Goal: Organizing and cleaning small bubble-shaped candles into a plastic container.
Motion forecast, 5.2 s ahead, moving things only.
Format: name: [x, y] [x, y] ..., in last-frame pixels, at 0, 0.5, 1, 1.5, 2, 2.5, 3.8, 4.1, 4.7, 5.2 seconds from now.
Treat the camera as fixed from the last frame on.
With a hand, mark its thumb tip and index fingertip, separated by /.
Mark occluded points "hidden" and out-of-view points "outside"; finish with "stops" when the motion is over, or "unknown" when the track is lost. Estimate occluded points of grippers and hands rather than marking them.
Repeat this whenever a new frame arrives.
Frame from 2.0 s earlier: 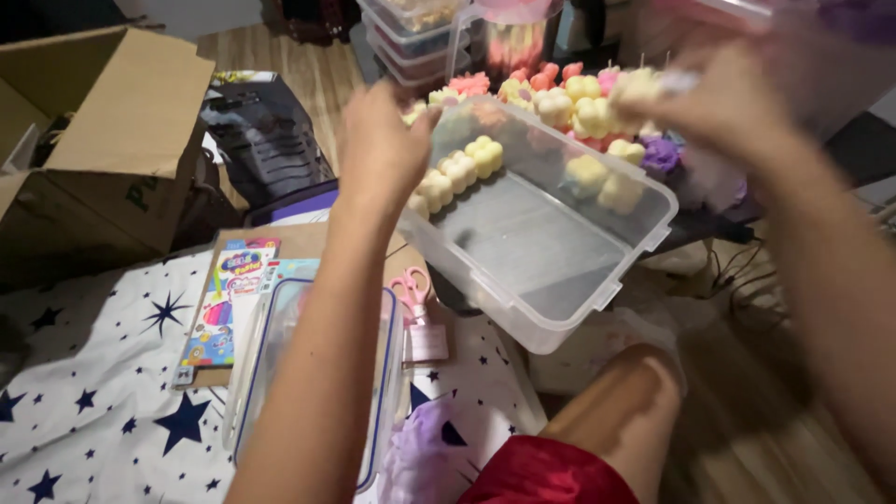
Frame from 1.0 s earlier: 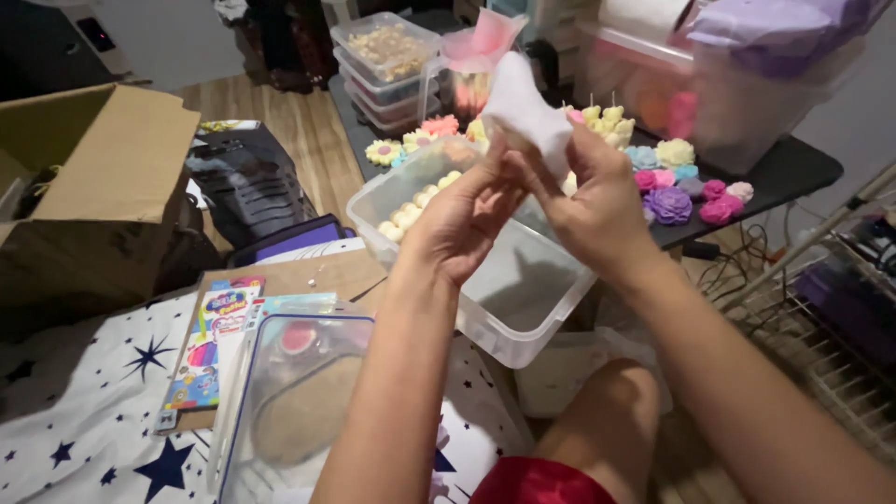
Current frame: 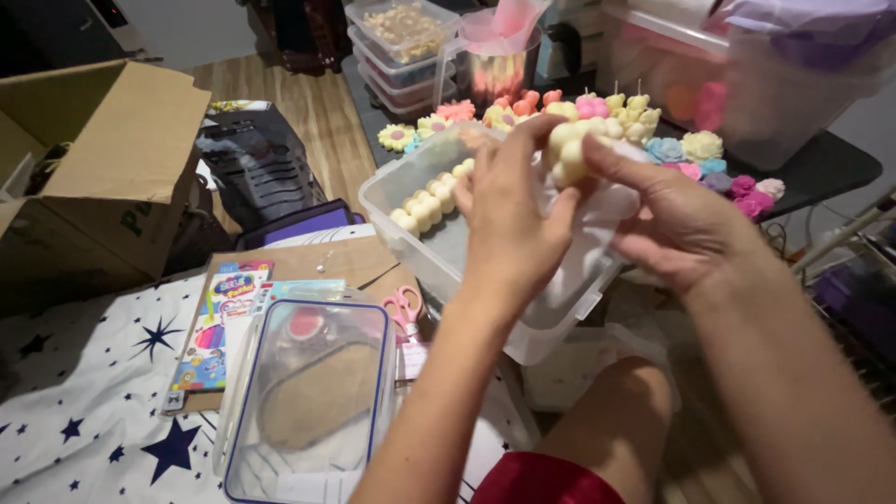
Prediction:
white wiping tissue: [595, 210] [677, 183] [699, 223] [660, 234] [723, 191] [598, 118] [595, 228] [600, 217] [684, 172] [682, 213]
pale yellow bubble candle: [577, 150] [469, 125] [477, 148] [468, 155] stops
pale yellow bubble candle: [603, 212] [603, 212] [603, 212] [607, 209] [627, 159] [611, 146] [549, 157] [438, 146] [444, 171] [445, 171]
left hand: [572, 191]/[549, 121] [478, 142]/[459, 110] [481, 168]/[449, 112] [474, 145]/[430, 101] [593, 129]/[630, 155] [579, 143]/[614, 152] [548, 179]/[522, 137] [445, 158]/[426, 136] [453, 197]/[421, 126] [475, 137]/[434, 99]
right hand: [595, 146]/[569, 151] [698, 119]/[684, 137] [694, 173]/[692, 177] [595, 232]/[626, 197] [661, 165]/[645, 120] [595, 146]/[627, 116] [595, 135]/[585, 178] [612, 155]/[597, 168] [691, 114]/[694, 108] [620, 187]/[635, 158]

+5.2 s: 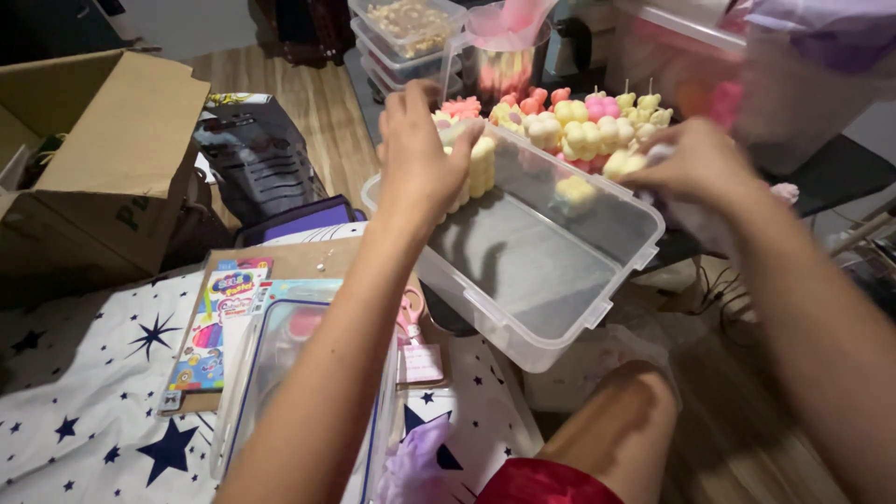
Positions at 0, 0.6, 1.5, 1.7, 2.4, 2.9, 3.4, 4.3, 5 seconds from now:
white wiping tissue: [693, 210] [718, 122] [602, 195] [609, 210] [586, 199] [585, 210] [587, 203] [702, 165] [578, 124]
pale yellow bubble candle: [624, 165] [602, 126] [607, 141] [597, 154] [418, 160] [431, 184] stops
cream bubble candle: [616, 133] hidden hidden hidden hidden hidden hidden [627, 81] hidden
left hand: [482, 129]/[438, 89] [590, 138]/[586, 112] [592, 178]/[566, 120] [589, 191]/[569, 124] [431, 173]/[408, 133] [428, 200]/[423, 160] [415, 184]/[402, 147] [522, 108]/[495, 123] [555, 151]/[568, 161]
right hand: [629, 183]/[645, 153] [743, 52]/[778, 21] [649, 107]/[600, 112] [616, 104]/[590, 131] [618, 138]/[626, 144] [607, 149]/[610, 152] [634, 133]/[627, 132] [632, 107]/[645, 51] [567, 142]/[565, 124]

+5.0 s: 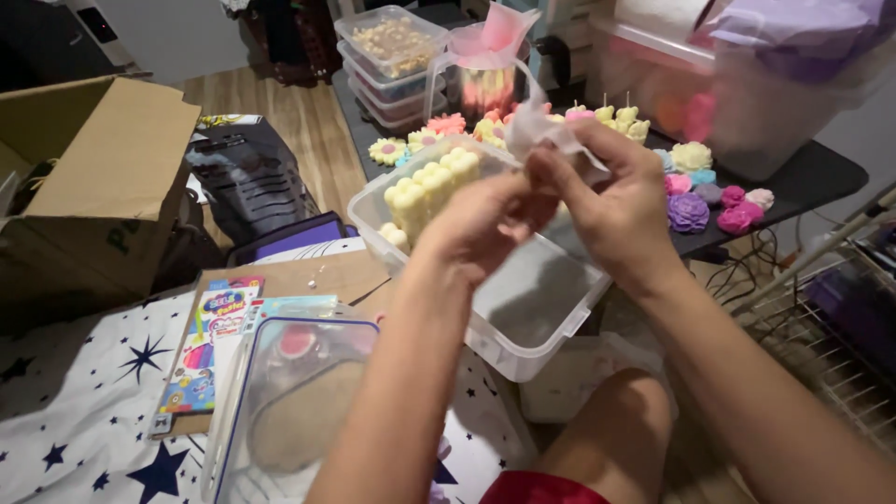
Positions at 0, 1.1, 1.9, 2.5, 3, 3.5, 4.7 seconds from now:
white wiping tissue: [549, 140] [593, 207] [593, 156] [608, 141] [512, 145] [541, 241] [581, 210]
cream bubble candle: hidden [392, 207] [383, 212] [376, 216] stops
pale yellow bubble candle: [558, 151] [558, 151] [558, 151] [529, 170] [530, 197] [520, 165] [491, 199]
left hand: [533, 166]/[546, 175] [396, 213]/[372, 187] [404, 200]/[341, 143] [531, 177]/[533, 178] [542, 209]/[554, 206] [525, 198]/[494, 138] [487, 213]/[482, 207]
right hand: [539, 157]/[537, 141] [600, 164]/[603, 161] [547, 167]/[592, 144] [643, 114]/[633, 98] [553, 155]/[548, 164] [548, 147]/[515, 153] [592, 130]/[600, 129]

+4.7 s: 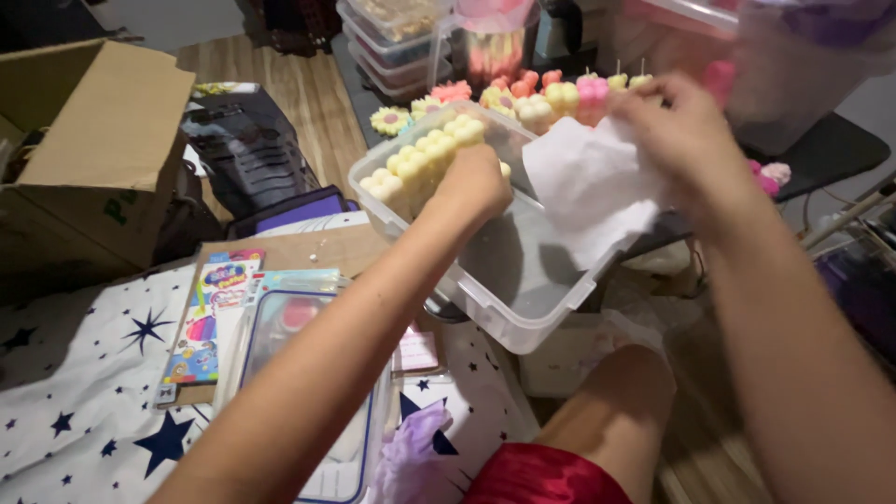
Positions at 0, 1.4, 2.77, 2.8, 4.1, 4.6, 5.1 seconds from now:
white wiping tissue: [595, 182] [523, 106] [551, 107] [556, 114] [617, 130] [647, 88] [602, 82]
cream bubble candle: [533, 112] hidden [527, 120] [527, 124] [469, 180] hidden hidden
pale yellow bubble candle: [561, 98] hidden hidden hidden [556, 97] [536, 96] [569, 93]
left hand: [496, 185]/[490, 179] [512, 144]/[514, 116] [539, 147]/[494, 103] [538, 155]/[497, 108] [486, 192]/[462, 187] [503, 88]/[543, 102] [534, 107]/[560, 124]
right hand: [611, 96]/[619, 94] [508, 124]/[530, 62] [576, 100]/[544, 108] [573, 104]/[545, 114] [557, 118]/[555, 62] [596, 31]/[586, 12] [539, 99]/[563, 64]

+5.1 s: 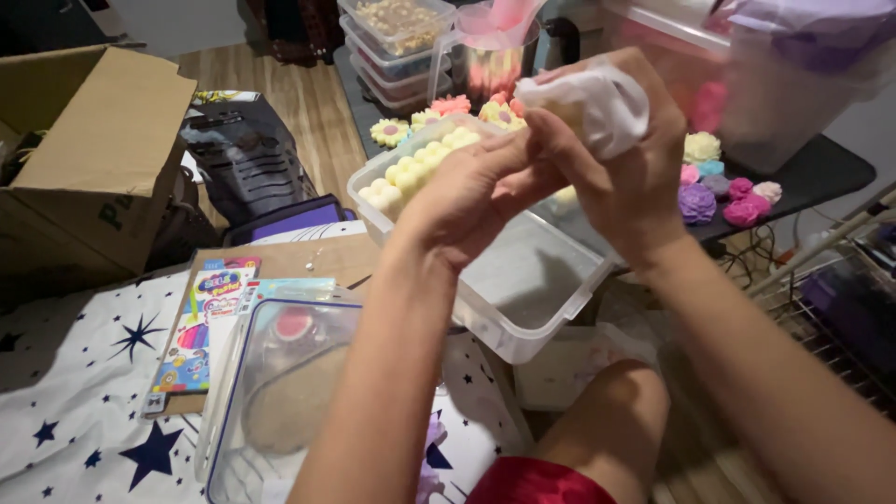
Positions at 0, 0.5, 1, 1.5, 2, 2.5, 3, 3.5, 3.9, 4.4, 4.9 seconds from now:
white wiping tissue: [595, 105] [610, 161] [580, 177] [627, 178] [621, 102] [548, 120] [554, 74] [561, 80] [653, 82] [625, 217] [658, 200]
pale yellow bubble candle: [563, 115] [577, 107] hidden hidden hidden hidden [433, 225] stops
yellow bubble candle with red bow: hidden hidden [535, 125] [535, 125] [535, 125] [513, 118] [492, 111] [521, 108] [554, 110] [577, 152] [458, 140]
left hand: [529, 127]/[555, 143] [588, 141]/[577, 88] [542, 186]/[528, 131] [448, 211]/[447, 205] [460, 224]/[463, 219] [484, 218]/[465, 207] [488, 107]/[497, 120] [524, 119]/[555, 127] [546, 119]/[554, 121] [582, 192]/[553, 127] [483, 153]/[450, 135]
right hand: [534, 120]/[557, 87] [659, 108]/[624, 115] [546, 149]/[538, 154] [603, 139]/[602, 152] [593, 111]/[607, 102] [529, 130]/[561, 108] [517, 101]/[526, 98] [546, 118]/[547, 118] [655, 106]/[632, 100] [623, 141]/[579, 154] [690, 137]/[671, 146]

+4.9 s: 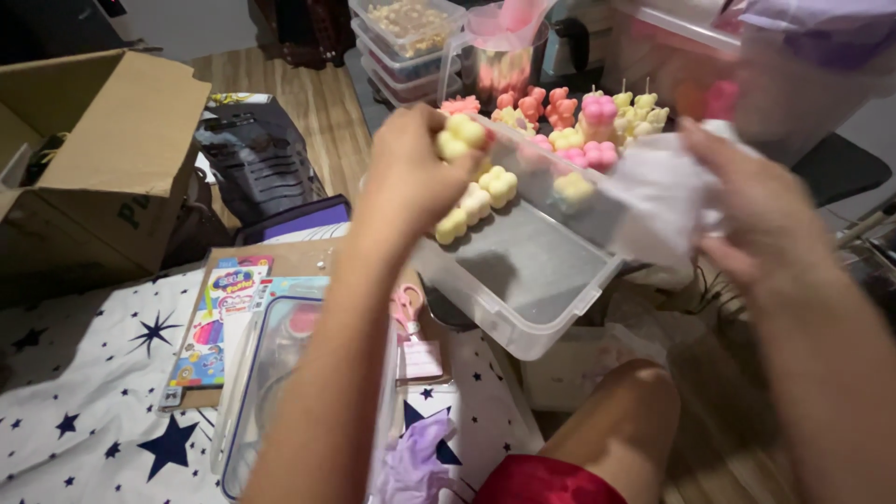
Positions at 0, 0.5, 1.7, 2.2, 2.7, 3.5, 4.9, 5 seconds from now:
white wiping tissue: [661, 196] [693, 213] [667, 132] [634, 89] [634, 186] [677, 182] [593, 127] [577, 134]
yellow bubble candle with red bow: [462, 139] [496, 159] hidden hidden [493, 159] stops
yellow bubble candle with blue bow: hidden hidden [606, 115] [573, 127] [536, 189] [469, 178] stops
pink and white bubble candle: [599, 155] [599, 155] [599, 155] [599, 155] [599, 155] [599, 155] [576, 168] [560, 172]
left hand: [487, 152]/[454, 135] [502, 171]/[482, 125] [544, 143]/[511, 106] [588, 157]/[565, 127] [565, 205]/[527, 164] [469, 193]/[449, 141] [549, 148]/[578, 164] [539, 150]/[565, 168]
right hand: [691, 133]/[673, 143] [709, 152]/[687, 150] [612, 125]/[645, 141] [614, 91]/[618, 83] [650, 126]/[636, 132] [679, 128]/[674, 131] [592, 128]/[598, 125] [579, 150]/[575, 137]

